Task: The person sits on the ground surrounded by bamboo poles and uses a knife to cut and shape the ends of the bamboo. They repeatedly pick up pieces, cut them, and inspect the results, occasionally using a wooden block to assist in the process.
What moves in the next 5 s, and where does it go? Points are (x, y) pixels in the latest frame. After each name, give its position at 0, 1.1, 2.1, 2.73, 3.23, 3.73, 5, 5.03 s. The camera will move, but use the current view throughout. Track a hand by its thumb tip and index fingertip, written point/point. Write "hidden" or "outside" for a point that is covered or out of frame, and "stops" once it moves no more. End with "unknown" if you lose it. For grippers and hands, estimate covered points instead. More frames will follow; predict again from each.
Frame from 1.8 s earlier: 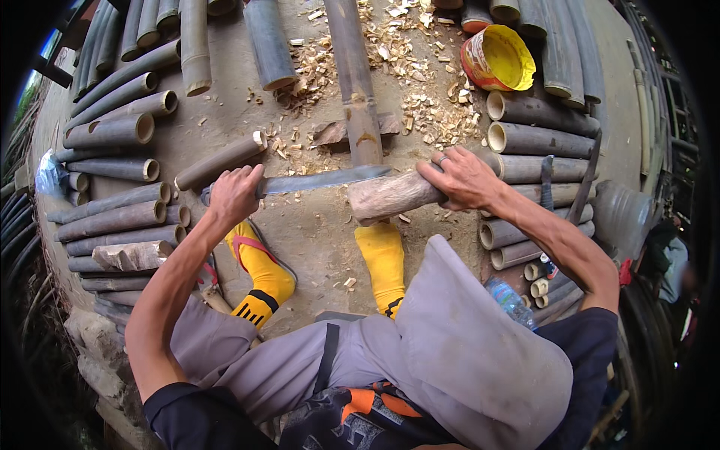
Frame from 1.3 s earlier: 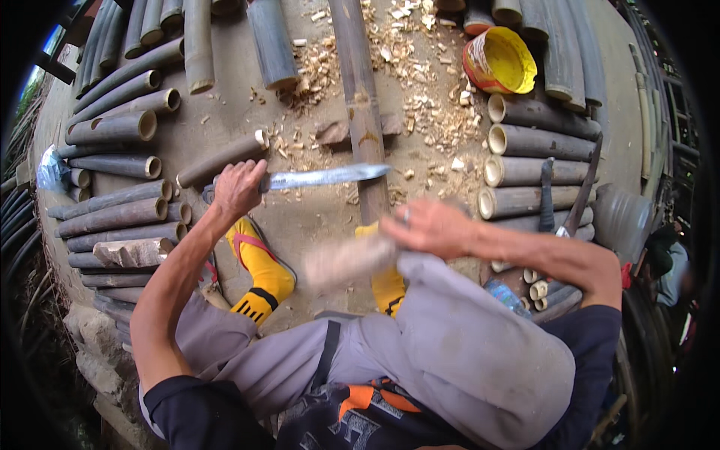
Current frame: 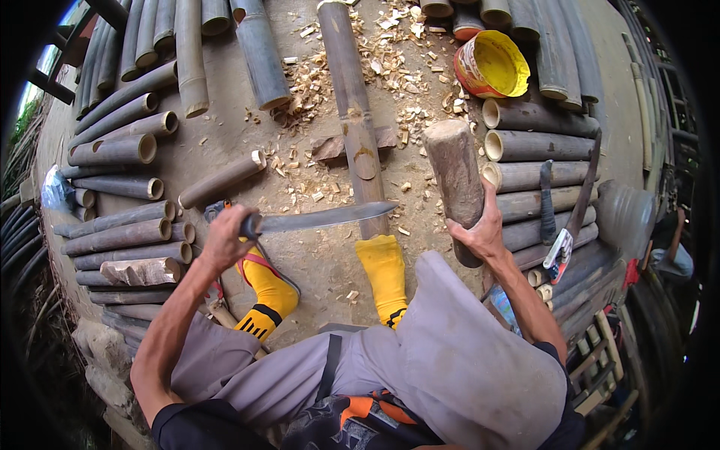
long machete: (304, 220) (283, 163) (287, 177) (299, 195) (299, 191) (300, 194) (298, 168) (297, 168)
wooden mallet block: (459, 189) (391, 148) (389, 146) (434, 196) (388, 212) (373, 262) (438, 170) (427, 178)
left hand: (257, 235)/(256, 213) (251, 182)/(251, 169) (251, 189)/(247, 179) (259, 200)/(260, 189) (253, 195)/(255, 186) (255, 197)/(259, 187) (260, 189)/(254, 175) (260, 188)/(254, 174)
right hand: (449, 221)/(474, 174) (409, 178)/(392, 107) (403, 176)/(393, 108) (432, 218)/(450, 160) (414, 236)/(388, 212) (406, 254)/(377, 270) (430, 200)/(456, 138) (426, 205)/(449, 143)

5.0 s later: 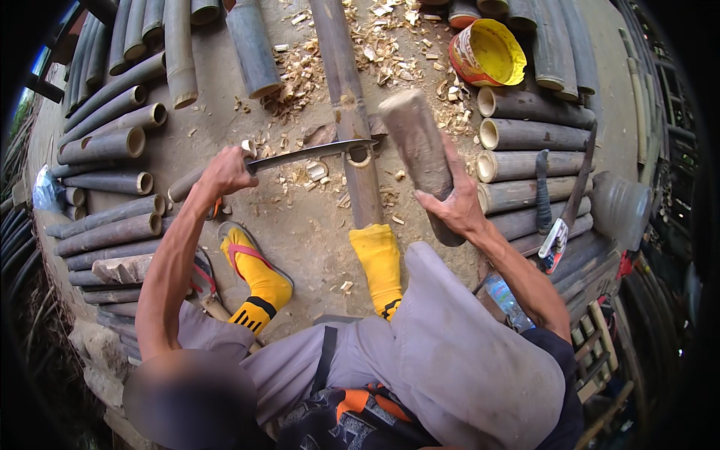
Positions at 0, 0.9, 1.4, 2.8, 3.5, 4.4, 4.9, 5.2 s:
long machete: (288, 156) (283, 157) (284, 175) (517, 174) (521, 185) stops
wooden mallet block: (425, 164) (417, 179) (395, 193) (430, 206) stops
left hand: (250, 178)/(244, 164) (249, 176)/(245, 164) (252, 187)/(253, 172) (306, 181)/(298, 160) (355, 202)/(345, 179) (349, 201)/(341, 178) (370, 197)/(346, 177) (370, 196)/(347, 176)
right hand: (422, 192)/(446, 130) (418, 207)/(423, 142) (409, 229)/(413, 180) (505, 213)/(525, 203) (410, 214)/(412, 195) (530, 199)/(532, 194) (456, 224)/(463, 209) (509, 196)/(527, 185)

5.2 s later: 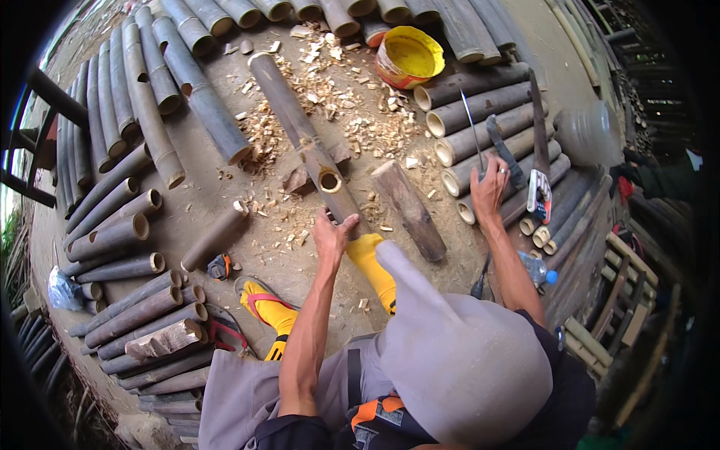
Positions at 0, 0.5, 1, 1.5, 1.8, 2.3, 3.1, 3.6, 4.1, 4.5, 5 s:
small carving knife with black wrapped handle: (505, 153) (507, 141) (376, 202) (371, 193) (366, 207) (434, 72) (369, 189) (368, 188) (360, 175) (368, 152) (354, 193)
left hand: (355, 218)/(331, 208) (354, 215)/(331, 208) (366, 196)/(380, 197) (360, 189)/(372, 189) (358, 200)/(365, 210) (372, 204)/(370, 200) (356, 190)/(371, 189) (361, 183)/(377, 191) (350, 177)/(364, 175) (336, 178)/(349, 165) (368, 241)/(356, 232)
right hand: (476, 171)/(487, 154) (504, 149)/(510, 139) (402, 216)/(371, 192) (395, 196)/(366, 186) (373, 224)/(357, 195) (428, 63)/(428, 63) (395, 194)/(365, 185) (385, 198)/(368, 181) (374, 181)/(362, 171) (363, 177)/(351, 169) (357, 217)/(340, 208)

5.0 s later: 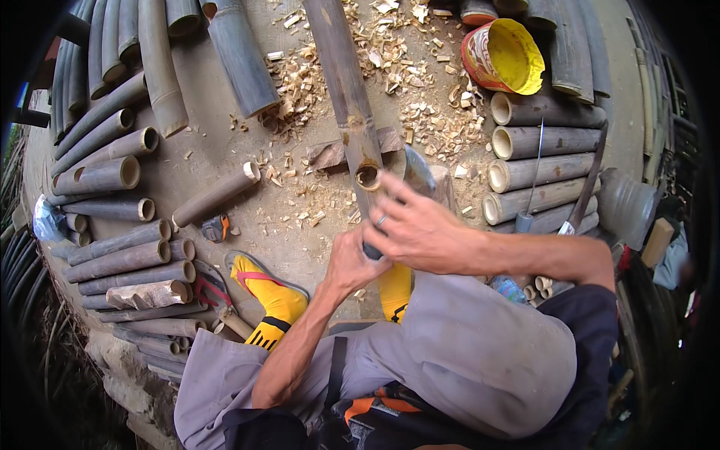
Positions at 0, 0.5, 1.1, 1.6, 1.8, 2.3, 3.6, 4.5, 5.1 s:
small carving knife with black wrapped handle: (394, 208) (323, 218) (306, 199) (306, 194) (318, 227) (323, 236) (322, 216) (307, 209) (332, 227)
left hand: (389, 253)/(378, 236) (311, 252)/(301, 239) (276, 212)/(274, 192) (268, 195)/(270, 182) (287, 242)/(284, 227) (311, 258)/(301, 245) (314, 246)/(306, 230) (284, 225)/(282, 210) (330, 261)/(320, 250)
right hand: (390, 237)/(373, 222) (322, 234)/(309, 225) (307, 210)/(297, 188) (304, 211)/(298, 180) (321, 233)/(301, 213) (331, 243)/(312, 229) (326, 227)/(305, 225) (319, 222)/(302, 203) (333, 245)/(337, 241)

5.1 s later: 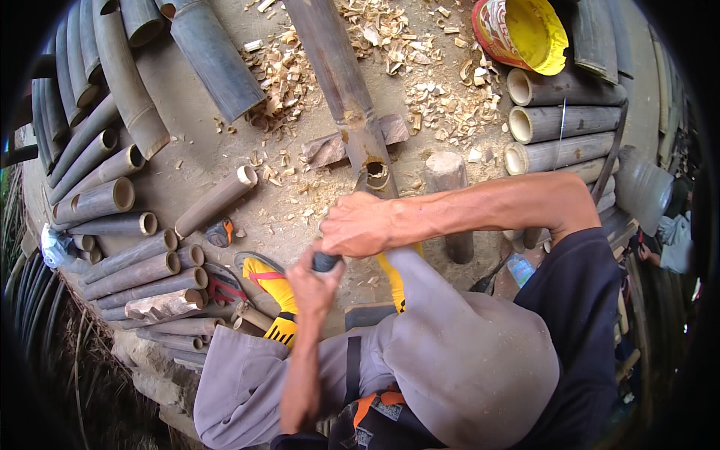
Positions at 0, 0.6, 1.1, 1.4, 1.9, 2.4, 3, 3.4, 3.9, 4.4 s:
small carving knife with black wrapped handle: (340, 225) (332, 173) (317, 247) (437, 224) (416, 193) (437, 154) (425, 196) (398, 234) (423, 151) (484, 229)
left hand: (340, 260)/(328, 248) (273, 192)/(272, 173) (325, 260)/(308, 258) (433, 268)/(407, 224) (412, 169)/(430, 175) (381, 158)/(403, 139) (413, 180)/(432, 182) (390, 195)/(398, 214) (380, 157)/(400, 140) (273, 202)/(257, 185)
right hand: (342, 246)/(346, 242) (325, 191)/(303, 158) (367, 242)/(359, 195) (424, 227)/(422, 180) (437, 204)/(422, 170) (423, 157)/(396, 145) (442, 205)/(414, 182) (393, 238)/(393, 213) (413, 153)/(404, 141) (455, 223)/(455, 194)

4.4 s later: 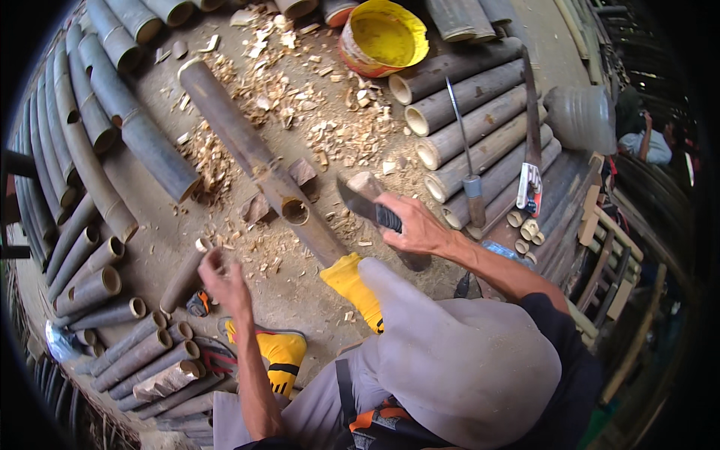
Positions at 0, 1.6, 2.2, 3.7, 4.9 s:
small carving knife with black wrapped handle: (377, 213) (493, 131) stops
short bamboo piece with trimmed end: (184, 276) (329, 230) (330, 261) (196, 231) (221, 339)
long brown bamboo pole with carved hole: (272, 179) (272, 179) (272, 179) (272, 179) (299, 205)
left hand: (232, 263)/(216, 251) (297, 218)/(300, 202) (348, 243)/(312, 224) (229, 237)/(204, 230) (334, 236)/(310, 222)
right hand: (387, 231)/(377, 206) (390, 248)/(395, 212) (364, 273)/(358, 238) (356, 167)/(357, 127) (490, 265)/(506, 246)

